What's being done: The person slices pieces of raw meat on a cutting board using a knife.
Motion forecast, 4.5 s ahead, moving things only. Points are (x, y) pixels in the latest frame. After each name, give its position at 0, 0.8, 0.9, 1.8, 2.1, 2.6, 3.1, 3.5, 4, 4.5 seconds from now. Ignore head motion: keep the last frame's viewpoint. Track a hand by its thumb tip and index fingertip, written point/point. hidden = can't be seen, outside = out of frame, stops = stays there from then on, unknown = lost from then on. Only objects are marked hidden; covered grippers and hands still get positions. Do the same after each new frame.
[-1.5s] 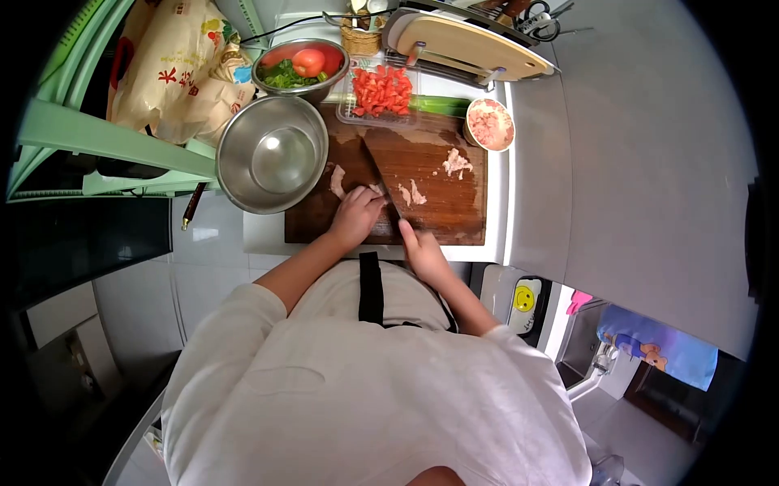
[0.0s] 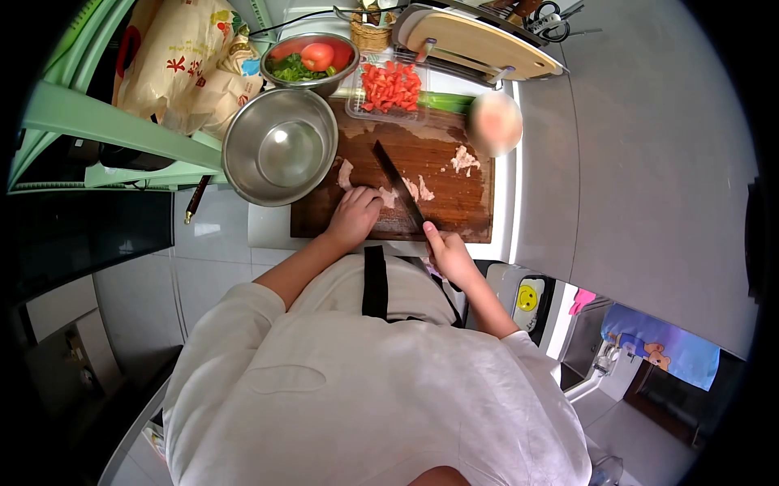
dark kitchen cleaver: (400, 190) (402, 183) (407, 177) (404, 177) (400, 180) (384, 168) (417, 171) (400, 174) (393, 167) (401, 182)
left hand: (379, 210)/(380, 204) (391, 204)/(393, 192) (393, 198)/(393, 188) (391, 192)/(390, 189) (392, 196)/(390, 192) (388, 195)/(386, 192) (395, 190)/(394, 188) (381, 196)/(386, 191) (383, 209)/(387, 202) (382, 205)/(384, 200)
right hand: (426, 224)/(431, 257) (425, 223)/(426, 256) (428, 221)/(428, 256) (424, 220)/(424, 253) (422, 222)/(424, 256) (402, 209)/(406, 232) (433, 212)/(427, 247) (424, 220)/(422, 254) (412, 208)/(408, 241) (423, 223)/(422, 259)

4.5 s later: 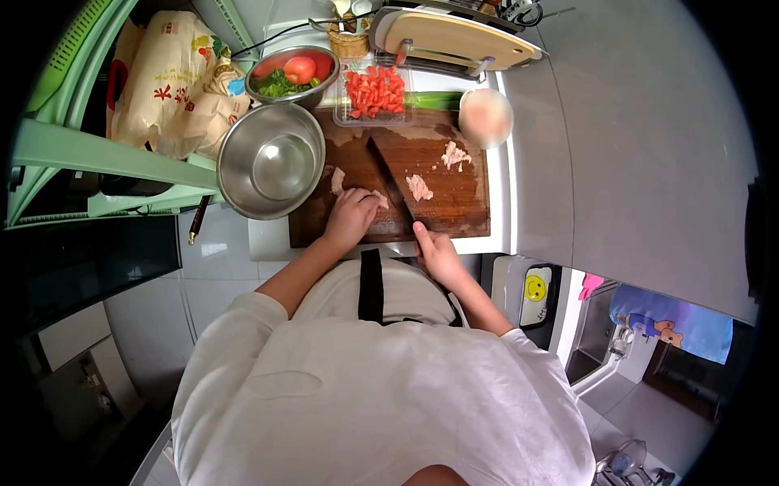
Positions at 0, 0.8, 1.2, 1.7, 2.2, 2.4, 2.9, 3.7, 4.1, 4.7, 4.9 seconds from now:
dark kitchen cleaver: (392, 183) (384, 194) (401, 176) (394, 184) (392, 185) (383, 174) (406, 169) (384, 184) (400, 176) (381, 186) (375, 173)
right hand: (417, 222)/(420, 257) (408, 232)/(411, 264) (424, 215)/(422, 252) (417, 225)/(418, 260) (413, 224)/(414, 259) (405, 215)/(409, 247) (425, 208)/(422, 241) (404, 224)/(407, 254) (419, 215)/(416, 249) (402, 227)/(404, 260) (393, 214)/(396, 247)

